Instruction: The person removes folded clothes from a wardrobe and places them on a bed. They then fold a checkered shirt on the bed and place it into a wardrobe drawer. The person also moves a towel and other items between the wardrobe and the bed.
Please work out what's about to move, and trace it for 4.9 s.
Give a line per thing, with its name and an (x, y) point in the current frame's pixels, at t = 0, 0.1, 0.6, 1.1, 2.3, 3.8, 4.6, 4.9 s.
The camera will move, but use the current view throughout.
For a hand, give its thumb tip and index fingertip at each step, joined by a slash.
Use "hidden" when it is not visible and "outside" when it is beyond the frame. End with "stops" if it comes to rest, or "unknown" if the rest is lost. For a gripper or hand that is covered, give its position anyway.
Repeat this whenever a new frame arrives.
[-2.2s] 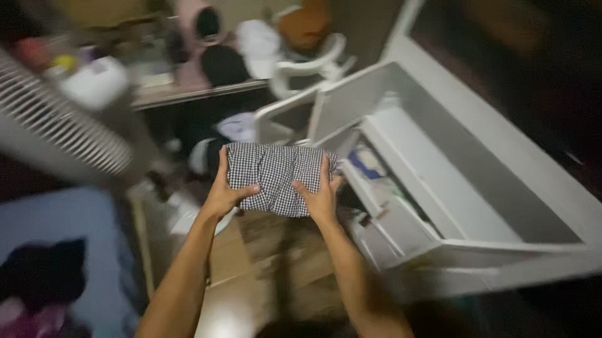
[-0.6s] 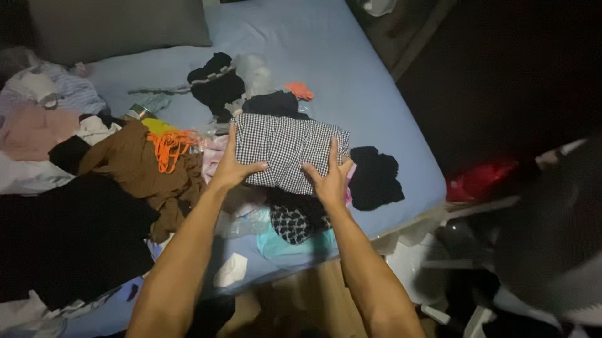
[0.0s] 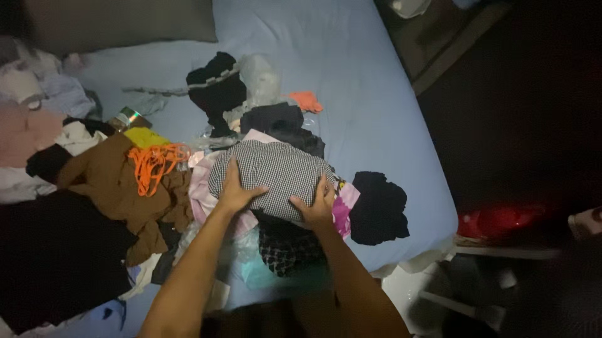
black-and-white checkered shirt: (274, 178) (275, 175) (280, 171) (284, 172) (282, 169) (279, 176) (282, 166) (280, 171)
left hand: (266, 191)/(231, 158) (267, 188)/(232, 156) (271, 169)/(246, 125) (262, 172)/(256, 132) (260, 189)/(258, 137) (282, 200)/(242, 167) (284, 194)/(243, 160) (283, 195)/(242, 162)
right hand: (289, 204)/(325, 173) (289, 203)/(325, 170) (289, 176)/(319, 145) (299, 169)/(320, 140) (310, 161)/(335, 137) (290, 205)/(328, 181) (289, 200)/(323, 170) (288, 200)/(322, 171)

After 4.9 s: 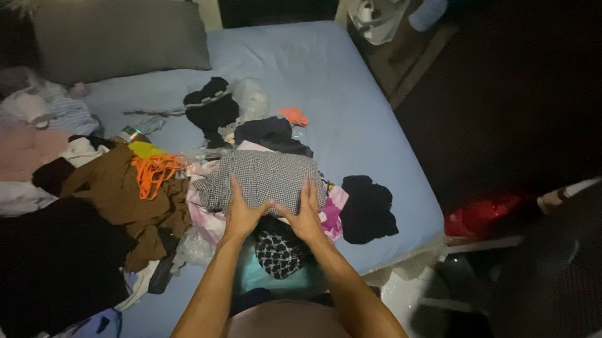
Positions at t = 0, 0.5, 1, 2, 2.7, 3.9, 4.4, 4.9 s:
black-and-white checkered shirt: (266, 180) (274, 182) (273, 184) (265, 198) (268, 198) (269, 201) (266, 203) (259, 169)
left hand: (272, 203)/(230, 175) (271, 199)/(229, 172) (268, 196)/(227, 170) (255, 190)/(219, 166) (257, 180)/(226, 166) (250, 178)/(251, 166) (252, 171)/(246, 162) (205, 133)/(217, 123)
right hand: (277, 207)/(307, 177) (277, 204)/(305, 173) (278, 197)/(306, 168) (293, 190)/(323, 173) (292, 189)/(322, 174) (308, 169)/(322, 173) (304, 172)/(304, 180) (314, 139)/(316, 141)

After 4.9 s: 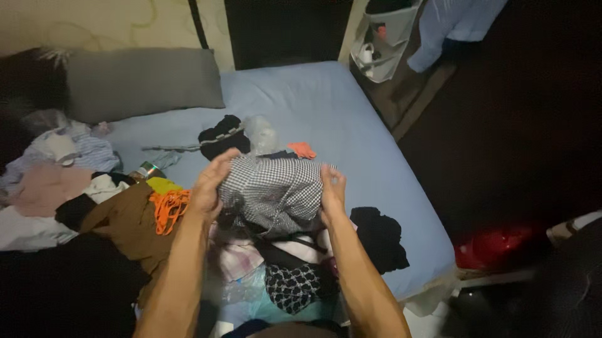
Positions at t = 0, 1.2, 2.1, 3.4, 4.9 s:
black-and-white checkered shirt: (274, 195) (280, 230) (285, 228) (269, 220) (269, 189)
left hand: (226, 161)/(237, 153) (278, 197)/(271, 166) (263, 200)/(266, 161) (279, 128)/(281, 104) (288, 139)/(234, 69)
right hand: (324, 167)/(326, 169) (316, 162)/(305, 160) (321, 122)/(321, 138) (351, 106)/(300, 92) (277, 167)/(344, 108)

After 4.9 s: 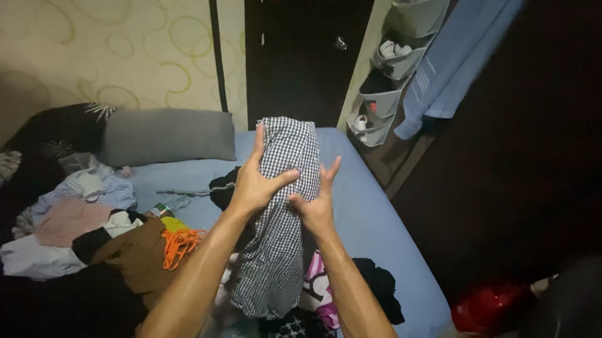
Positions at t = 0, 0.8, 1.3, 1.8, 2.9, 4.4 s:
black-and-white checkered shirt: (279, 216) (276, 226) (287, 216) (291, 215) (268, 218) (261, 208)
left hand: (298, 175)/(259, 123) (299, 166)/(294, 162) (305, 178)/(298, 140) (308, 182)/(289, 134) (269, 155)/(254, 137) (269, 129)/(237, 93)
right hand: (288, 197)/(341, 154) (289, 192)/(330, 157) (321, 165)/(348, 147) (316, 158)/(340, 131) (293, 202)/(335, 146) (304, 178)/(341, 107)

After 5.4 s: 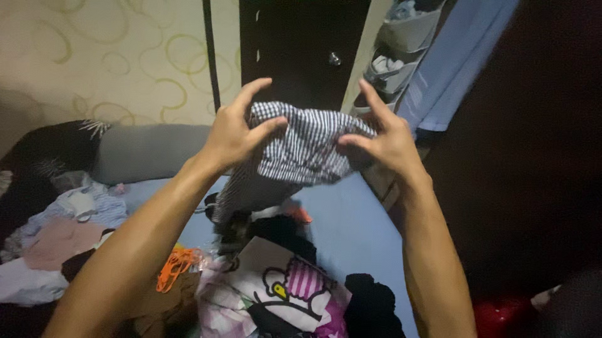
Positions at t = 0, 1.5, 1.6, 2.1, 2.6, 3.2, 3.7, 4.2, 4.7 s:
black-and-white checkered shirt: (292, 155) (263, 262) (265, 259) (267, 250) (271, 273) (274, 280) (274, 270) (275, 267) (274, 259)
left hand: (284, 125)/(267, 80) (248, 201)/(243, 194) (249, 198)/(245, 192) (254, 196)/(247, 197) (234, 225)/(244, 238) (269, 256)/(252, 233) (257, 235)/(236, 207) (256, 238)/(250, 210) (253, 231)/(254, 206)
right hand: (340, 147)/(364, 80) (279, 203)/(299, 166) (282, 211)/(294, 171) (285, 199)/(280, 175) (280, 236)/(295, 206) (274, 250)/(293, 222) (282, 241)/(297, 209) (279, 240)/(288, 210) (279, 227)/(285, 198)

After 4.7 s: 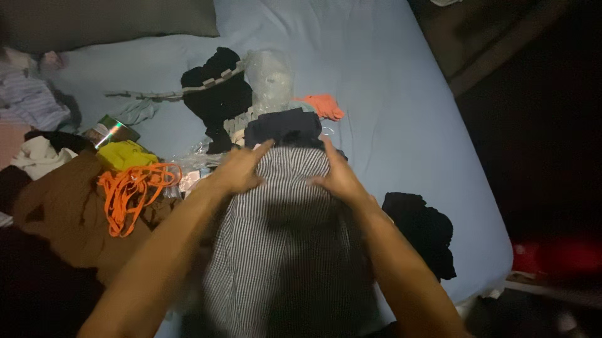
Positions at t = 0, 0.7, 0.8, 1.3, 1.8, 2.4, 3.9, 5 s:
black-and-white checkered shirt: (289, 237) (277, 242) (277, 247) (278, 248) (275, 268) (281, 247) (252, 270) (281, 213)
left hand: (262, 184)/(269, 140) (246, 216)/(260, 183) (251, 238)/(255, 198) (281, 221)/(258, 185) (260, 238)/(253, 179) (271, 215)/(263, 168) (240, 267)/(230, 227) (267, 223)/(280, 168)
right hand: (305, 186)/(324, 134) (327, 214)/(324, 180) (314, 235)/(326, 193) (288, 225)/(336, 189) (296, 239)/(327, 184) (308, 220)/(346, 158) (275, 276)/(317, 231) (309, 233)/(339, 172)

